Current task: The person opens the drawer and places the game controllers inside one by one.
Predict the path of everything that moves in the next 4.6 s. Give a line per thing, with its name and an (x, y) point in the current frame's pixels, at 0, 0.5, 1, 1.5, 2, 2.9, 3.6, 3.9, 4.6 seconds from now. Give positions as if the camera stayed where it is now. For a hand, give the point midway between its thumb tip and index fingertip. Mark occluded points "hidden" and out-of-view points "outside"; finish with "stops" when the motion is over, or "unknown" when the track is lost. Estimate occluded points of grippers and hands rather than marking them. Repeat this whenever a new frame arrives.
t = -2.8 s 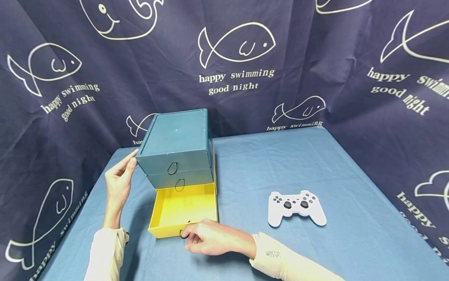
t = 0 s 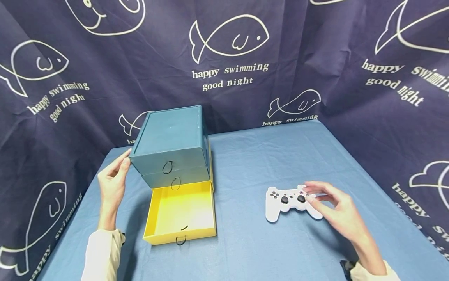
white game controller: (293, 200) (293, 200) (293, 200) (293, 199) (293, 200) (291, 200) (281, 199) (275, 198) (254, 198)
right hand: (311, 193) (320, 195) (315, 196) (314, 200) (313, 200) (311, 201) (301, 200) (295, 200) (275, 199)

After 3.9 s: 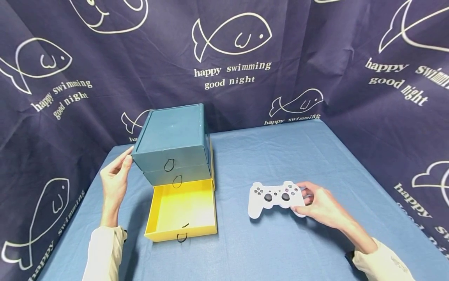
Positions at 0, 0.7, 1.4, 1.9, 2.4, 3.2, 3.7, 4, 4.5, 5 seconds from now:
white game controller: (276, 197) (255, 197) (237, 197) (225, 196) (216, 197) (203, 198) (195, 198) (193, 199) (190, 201) (191, 202)
right hand: (297, 199) (276, 198) (259, 198) (249, 197) (239, 197) (227, 197) (220, 196) (217, 196) (210, 199) (208, 199)

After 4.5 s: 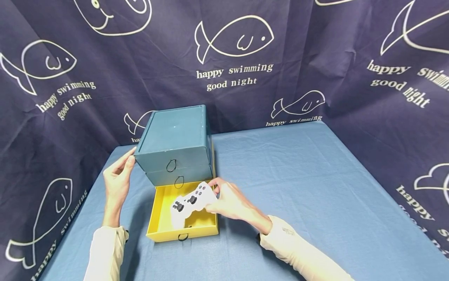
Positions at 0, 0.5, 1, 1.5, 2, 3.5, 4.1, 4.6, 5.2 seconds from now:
white game controller: (192, 201) (193, 203) (192, 203) (190, 204) (188, 206) (184, 209) stops
right hand: (212, 200) (210, 200) (206, 200) (206, 202) (206, 203) (189, 235) (188, 248) stops

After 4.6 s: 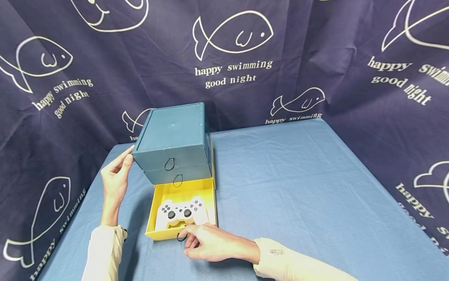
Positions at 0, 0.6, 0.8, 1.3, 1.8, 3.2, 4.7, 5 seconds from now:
yellow plastic drawer: (182, 211) (182, 211) (182, 210) (183, 207) (183, 205) (183, 200) (183, 195) (184, 195)
right hand: (186, 248) (186, 249) (186, 248) (188, 238) (188, 233) (188, 221) (187, 211) (187, 208)

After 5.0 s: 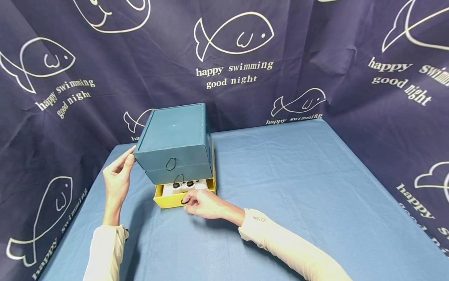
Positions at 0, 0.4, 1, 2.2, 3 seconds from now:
right hand: (188, 208) (188, 205) (188, 201) (188, 195) (189, 195)

